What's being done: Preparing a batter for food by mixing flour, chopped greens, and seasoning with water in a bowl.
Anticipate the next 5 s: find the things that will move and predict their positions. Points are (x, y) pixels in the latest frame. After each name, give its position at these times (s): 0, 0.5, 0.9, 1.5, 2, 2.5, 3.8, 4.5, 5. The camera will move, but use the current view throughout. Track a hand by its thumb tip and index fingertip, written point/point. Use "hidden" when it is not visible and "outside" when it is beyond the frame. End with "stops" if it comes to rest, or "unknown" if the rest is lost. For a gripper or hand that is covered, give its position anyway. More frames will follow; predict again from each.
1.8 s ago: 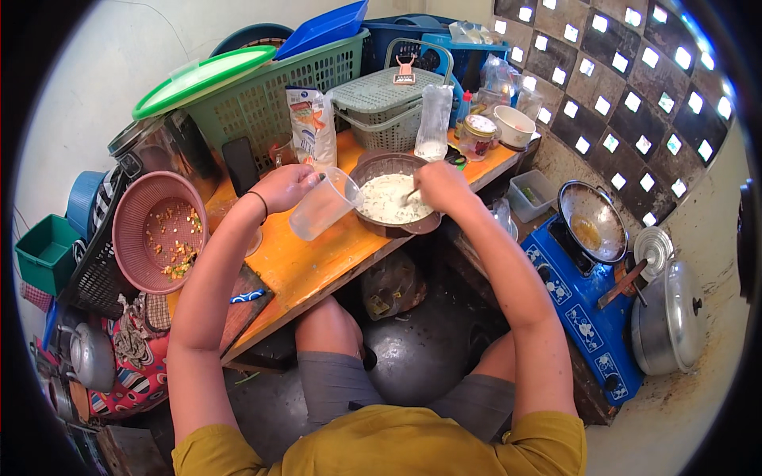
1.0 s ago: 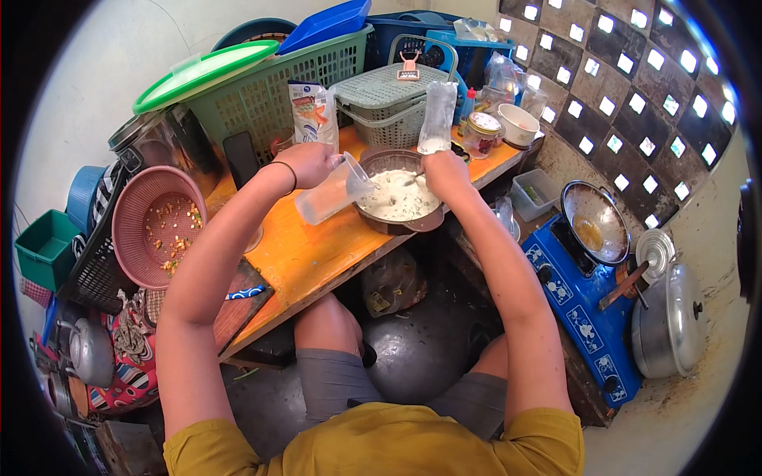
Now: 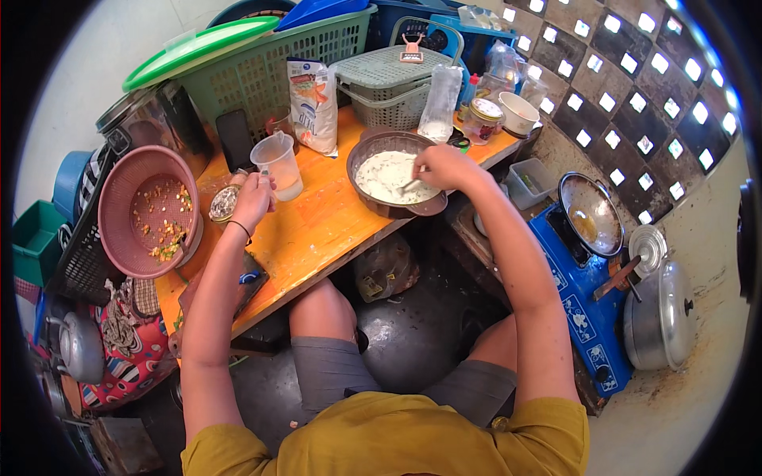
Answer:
metal fork: (411, 183) (429, 153) (439, 154) (430, 178) (420, 178) (457, 221) (479, 156) (415, 167) (407, 179)
left hand: (264, 173)/(271, 179) (286, 205)/(266, 185) (415, 306)/(416, 291) (430, 291)/(427, 282) (433, 280)/(432, 272) (437, 253)/(445, 250) (505, 390)/(496, 382) (435, 342)/(443, 336) (393, 340)/(408, 337)
right hand: (425, 171)/(416, 173) (442, 154)/(437, 153) (456, 147)/(447, 147) (450, 168)/(444, 170) (451, 173)/(444, 172) (498, 213)/(485, 205) (516, 174)/(507, 162) (432, 170)/(428, 167) (427, 176)/(422, 174)

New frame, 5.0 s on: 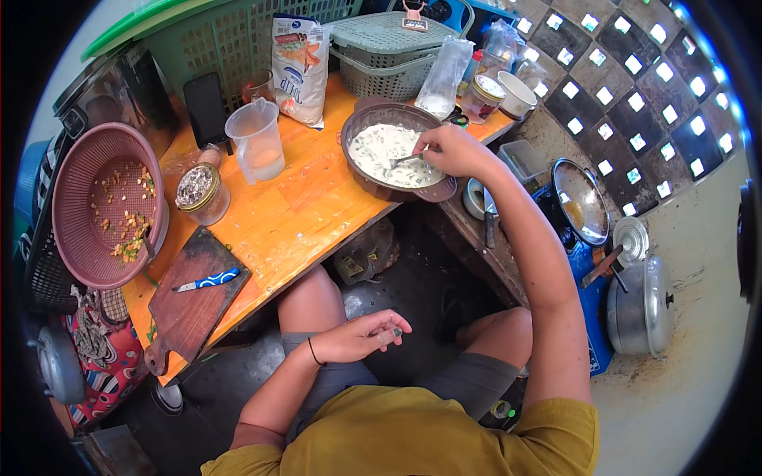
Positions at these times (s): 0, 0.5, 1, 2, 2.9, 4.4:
metal fork: (407, 157) (434, 132) (464, 122) (213, 250) (202, 266) (202, 266)
round metal pot lid: hidden hidden hidden hidden (564, 361) (495, 359)
left hand: (397, 337)/(410, 331) (391, 338)/(404, 333) (385, 343)/(398, 337) (375, 351)/(388, 346) (391, 317)/(396, 314) (387, 324)/(385, 322)
right hand: (428, 155)/(421, 152) (467, 134)/(461, 129) (482, 140)/(477, 138) (251, 238)/(241, 236) (499, 333)/(498, 322) (483, 379)/(484, 380)

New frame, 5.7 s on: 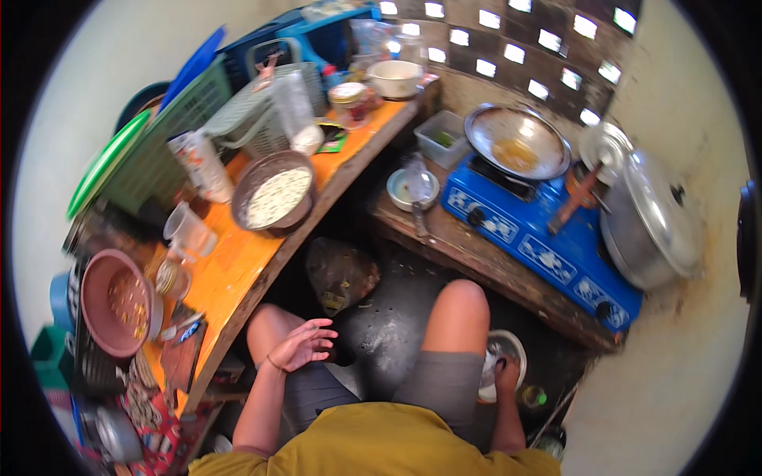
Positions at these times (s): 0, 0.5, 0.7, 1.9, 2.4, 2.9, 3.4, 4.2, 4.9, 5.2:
round metal pot lid: (500, 363) (569, 362) (593, 328) (241, 108) stops
orange bowl of tempeh pieces: (487, 393) (487, 393) (487, 393) (487, 393) (487, 393) (489, 368) (489, 367) (512, 364) (529, 361) (531, 356)
small light blue bowl: (412, 188) (412, 188) (412, 188) (412, 188) (412, 188) (412, 188) (412, 188) (412, 188) (410, 190) (400, 202)
steel cleaver: (418, 189) (418, 189) (418, 189) (418, 189) (418, 189) (418, 189) (418, 189) (418, 189) (415, 188) (403, 198)
left hand: (314, 329)/(328, 323) (308, 325)/(326, 320) (311, 326)/(330, 319) (305, 332)/(329, 319) (302, 330)/(323, 316) (295, 315)/(316, 307) (308, 311)/(326, 304) (383, 235)/(379, 224) (401, 201)/(391, 189) (386, 214)/(384, 202)
right hand: (502, 364)/(503, 357) (546, 353)/(541, 345) (542, 329)/(537, 319) (238, 96)/(234, 98) (332, 125)/(308, 114) (485, 398)/(487, 402) (481, 396)/(491, 392) (507, 404)/(515, 394) (527, 404)/(537, 393) (535, 400)/(544, 389)

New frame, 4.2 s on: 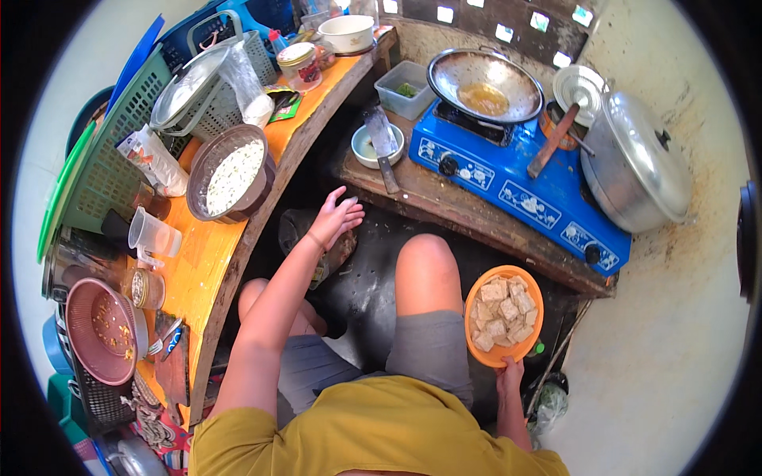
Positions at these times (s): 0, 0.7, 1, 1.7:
orange bowl of tempeh pieces: (504, 315) (521, 309) (522, 304) (472, 238)
small light blue bowl: (377, 145) (376, 147) (367, 161) (292, 291)
steel cleaver: (382, 142) (381, 144) (369, 157) (276, 283)
left hand: (352, 198)/(347, 187) (367, 159)/(356, 148) (353, 175)/(350, 163) (264, 305)/(274, 276)
right hand: (504, 357)/(511, 347) (525, 357)/(533, 344) (532, 353)/(540, 340) (522, 279)/(522, 265)

